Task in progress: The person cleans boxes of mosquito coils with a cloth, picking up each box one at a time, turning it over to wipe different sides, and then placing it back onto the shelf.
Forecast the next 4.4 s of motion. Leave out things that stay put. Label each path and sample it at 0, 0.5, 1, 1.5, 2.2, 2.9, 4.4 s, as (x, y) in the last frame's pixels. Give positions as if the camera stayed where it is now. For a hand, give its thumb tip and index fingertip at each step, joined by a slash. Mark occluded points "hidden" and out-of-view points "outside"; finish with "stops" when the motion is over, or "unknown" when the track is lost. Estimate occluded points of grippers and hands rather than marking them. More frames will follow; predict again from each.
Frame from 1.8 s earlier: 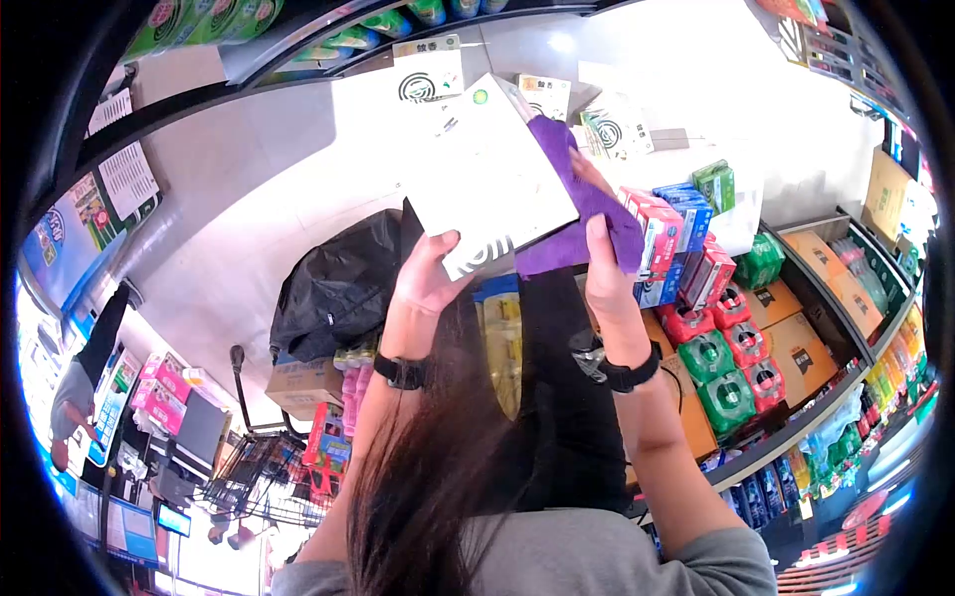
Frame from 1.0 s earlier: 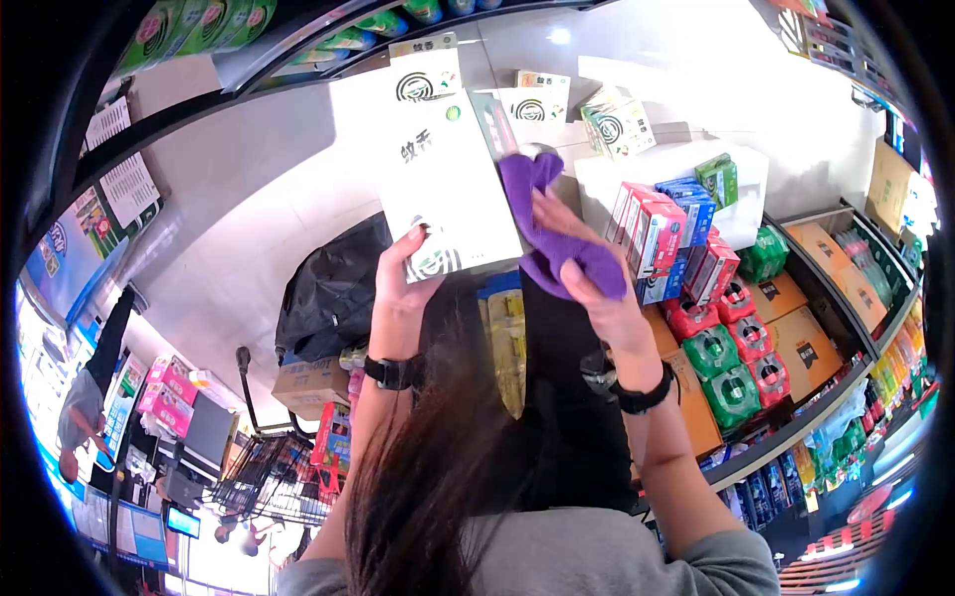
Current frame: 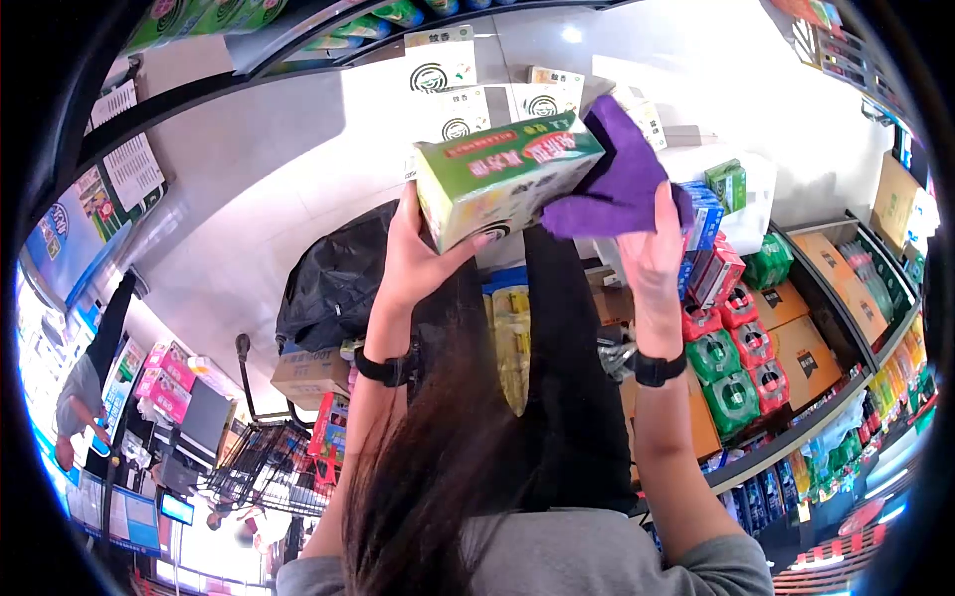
purple cloth: (619, 179) (512, 163) (516, 170) (572, 189) (540, 187) (508, 187) (600, 186)
cream and green mosquito coil box: (504, 179) (473, 211) (477, 199) (500, 187) (465, 204) (470, 209) (566, 119)
left hand: (480, 230)/(448, 176) (488, 223)/(460, 180) (465, 221)/(450, 181) (465, 227)/(433, 125) (482, 215)/(465, 176) (485, 208)/(479, 171) (552, 128)/(526, 116)
right hand: (654, 181)/(623, 149) (500, 229)/(490, 168) (506, 211)/(511, 139) (553, 206)/(572, 131) unknown

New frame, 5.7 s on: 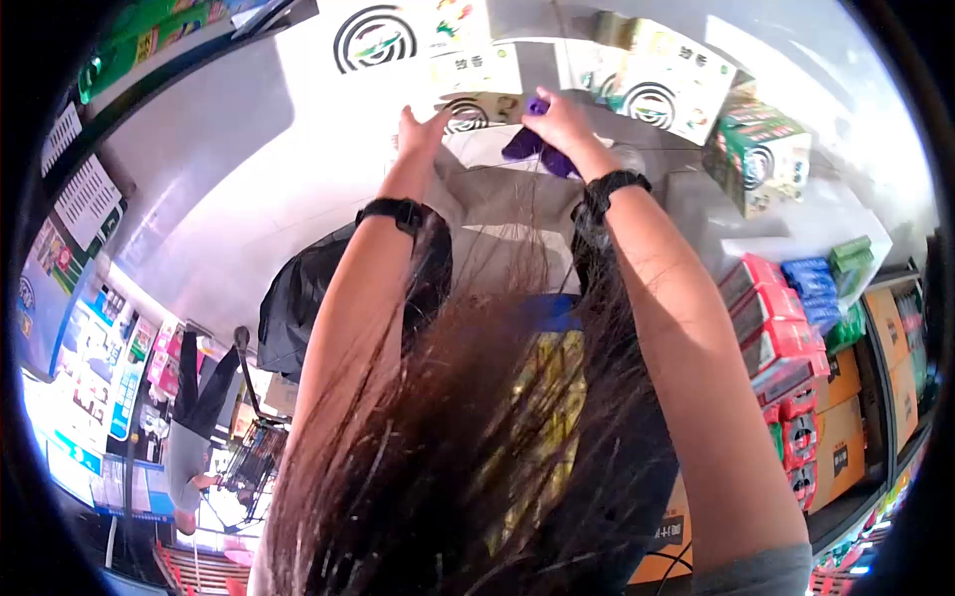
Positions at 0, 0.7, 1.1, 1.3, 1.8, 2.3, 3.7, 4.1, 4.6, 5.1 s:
purple cloth: (537, 143) (590, 230) outside hidden hidden hidden hidden hidden hidden hidden
cream and green mosquito coil box: (477, 89) (550, 152) hidden hidden hidden hidden hidden hidden hidden hidden
left hand: (452, 110)/(411, 106) (515, 193)/(467, 142) unknown
right hand: (518, 113)/(540, 87) (586, 174)/(616, 144) unknown

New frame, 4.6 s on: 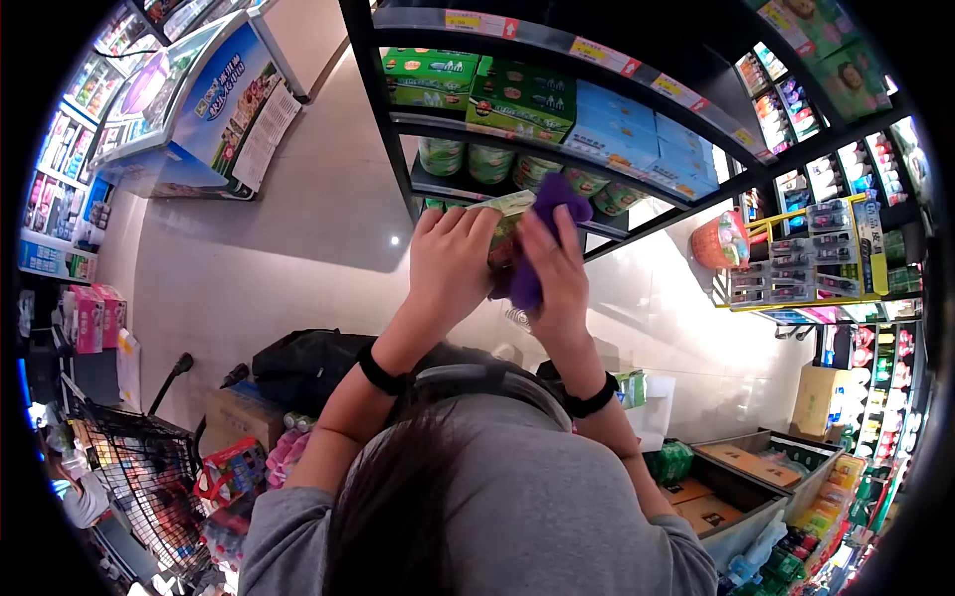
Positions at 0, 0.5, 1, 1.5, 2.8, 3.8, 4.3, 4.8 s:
purple cloth: (546, 231) (542, 245) (604, 236) (610, 204) (542, 148) (537, 224) (609, 171) (533, 234)
cream and green mosquito coil box: (504, 226) (501, 236) (519, 220) (506, 199) (465, 149) (494, 131) (511, 155) (512, 151)
left hand: (490, 249)/(496, 215) (489, 250)/(497, 219) (499, 247)/(473, 204) (465, 194)/(471, 172) (428, 154)/(472, 141) (470, 155)/(484, 138) (462, 153)/(487, 145) (458, 150)/(500, 148)
right hand: (523, 265)/(523, 228) (518, 281)/(517, 234) (625, 222)/(624, 197) (589, 227)/(593, 178) (486, 190)/(514, 132) (523, 190)/(567, 154) (599, 157)/(610, 124) (495, 268)/(507, 213)

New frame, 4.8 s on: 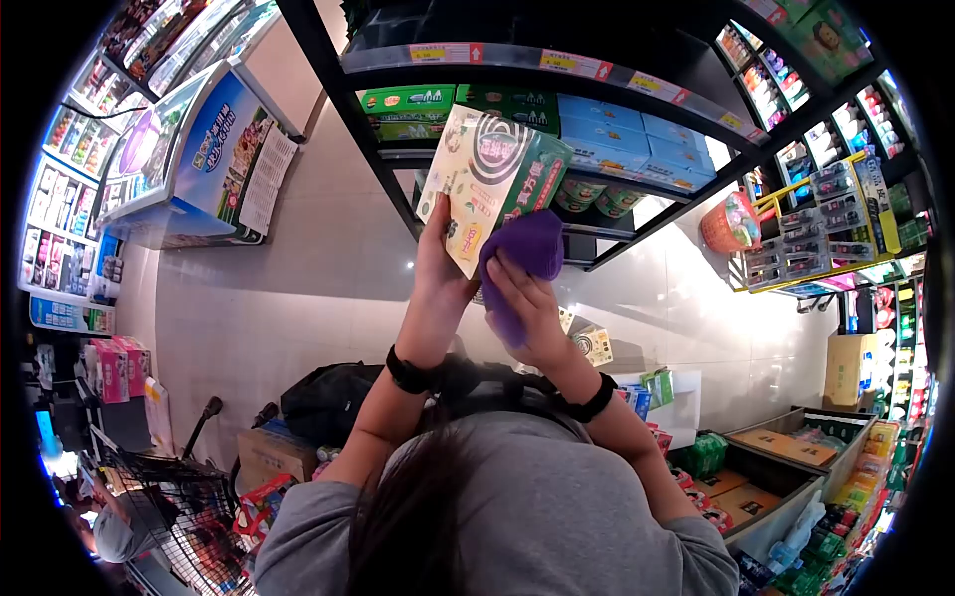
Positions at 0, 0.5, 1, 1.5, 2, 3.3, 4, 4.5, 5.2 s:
purple cloth: (522, 265) (587, 215) (529, 230) (574, 215) (531, 235) (547, 254) (580, 299) (584, 282) (534, 267)
cream and green mosquito coil box: (492, 182) (491, 192) (470, 194) (500, 215) (487, 213) (498, 260) (515, 234) (515, 222) (505, 212)
left hand: (439, 190)/(481, 180) (447, 197)/(467, 181) (435, 200)/(445, 192) (476, 213)/(463, 194) (479, 234)/(464, 201) (513, 294)/(491, 225) (486, 264)/(505, 263) (484, 233)/(479, 217) (496, 235)/(480, 212)
right hand: (490, 303)/(492, 250) (601, 211)/(605, 165) (498, 285)/(492, 237) (553, 218)/(562, 170) (497, 284)/(485, 228) (547, 244)/(547, 207) (589, 239)/(568, 231) (608, 241)/(606, 227) (517, 291)/(511, 255)

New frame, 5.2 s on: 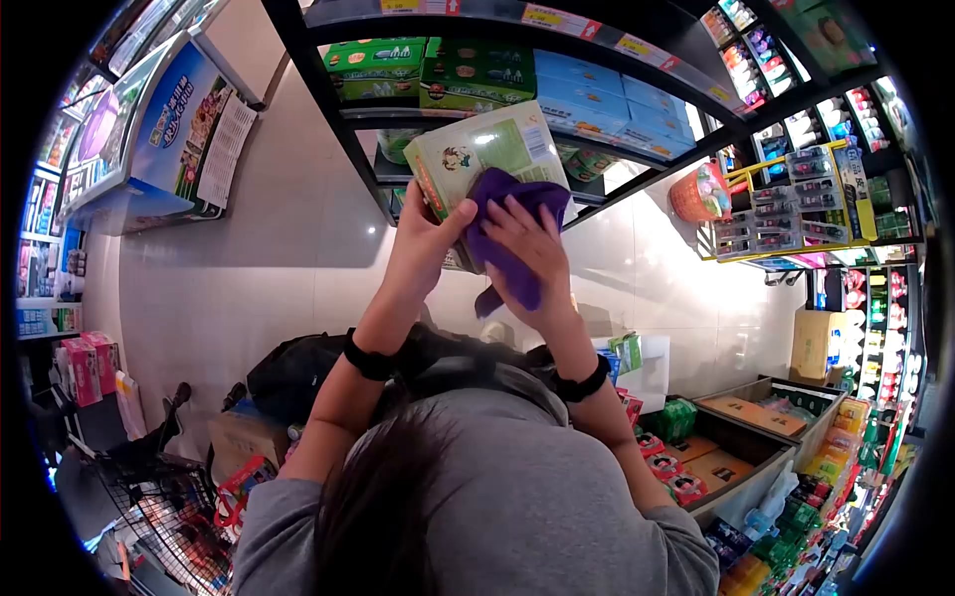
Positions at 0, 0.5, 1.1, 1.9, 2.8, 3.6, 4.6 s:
purple cloth: (513, 231) (524, 203) (584, 245) (561, 360) (526, 317) (478, 282) (541, 270)
cream and green mosquito coil box: (480, 171) (481, 202) (488, 194) (541, 300) (518, 291) stops
cream and green mosquito coil box: hidden hidden hidden (455, 243) (455, 243) (455, 243) (480, 243)
left hand: (471, 196)/(452, 172) (506, 231)/(472, 169) (466, 220)/(453, 177) (543, 251)/(548, 250) (511, 297)/(502, 281) (443, 244)/(426, 236) (468, 259)/(461, 250)
right hand: (494, 257)/(488, 218) (514, 216)/(510, 171) (594, 222)/(589, 218) (568, 322)/(555, 315) (529, 303)/(532, 303) (478, 268)/(487, 259) (549, 263)/(544, 264)

